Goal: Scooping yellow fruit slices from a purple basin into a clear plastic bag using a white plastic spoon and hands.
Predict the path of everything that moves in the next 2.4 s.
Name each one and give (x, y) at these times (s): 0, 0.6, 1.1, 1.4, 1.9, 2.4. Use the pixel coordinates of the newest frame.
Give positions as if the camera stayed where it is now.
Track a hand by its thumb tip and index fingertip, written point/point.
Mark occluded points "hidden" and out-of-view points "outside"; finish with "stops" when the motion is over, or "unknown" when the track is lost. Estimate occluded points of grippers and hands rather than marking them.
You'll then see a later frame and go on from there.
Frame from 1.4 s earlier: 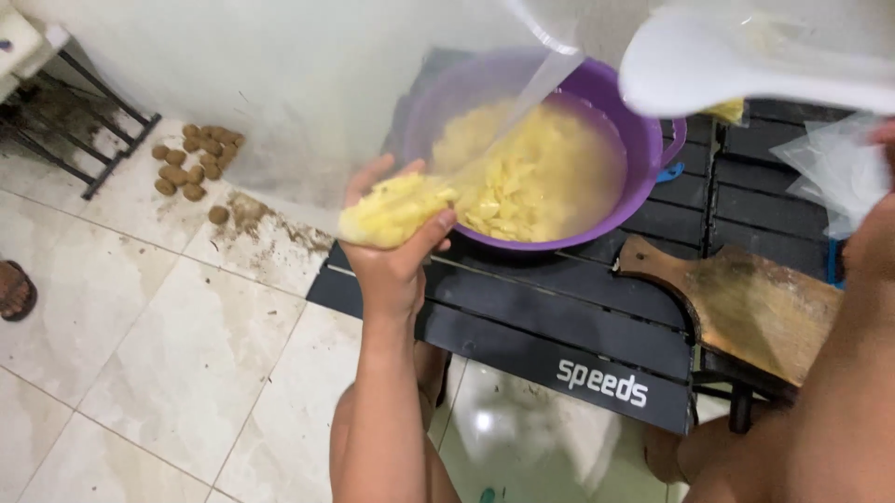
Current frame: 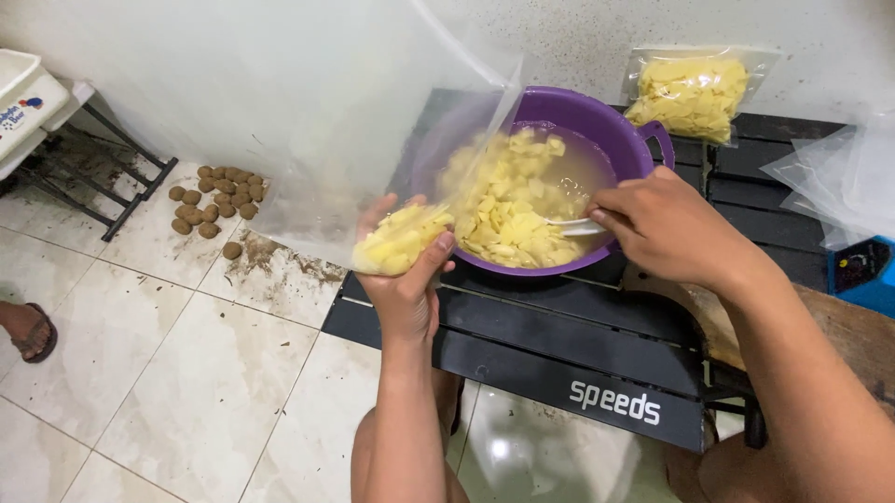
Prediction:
white plastic spoon: (580, 225) (617, 213) (633, 185) (607, 200) (612, 200) (623, 185)
large clear plastic bag with a few yellow slices: (392, 165) (432, 172) (411, 170) (403, 170) (405, 176) (423, 179)
left hand: (448, 239)/(395, 202) (483, 252)/(435, 212) (459, 246)/(410, 212) (454, 244)/(404, 211) (459, 240)/(410, 211) (474, 245)/(416, 203)
right hand: (592, 212)/(609, 241) (656, 185)/(645, 224) (696, 141)/(668, 176) (653, 169)/(638, 195) (665, 154)/(639, 177) (693, 142)/(666, 160)

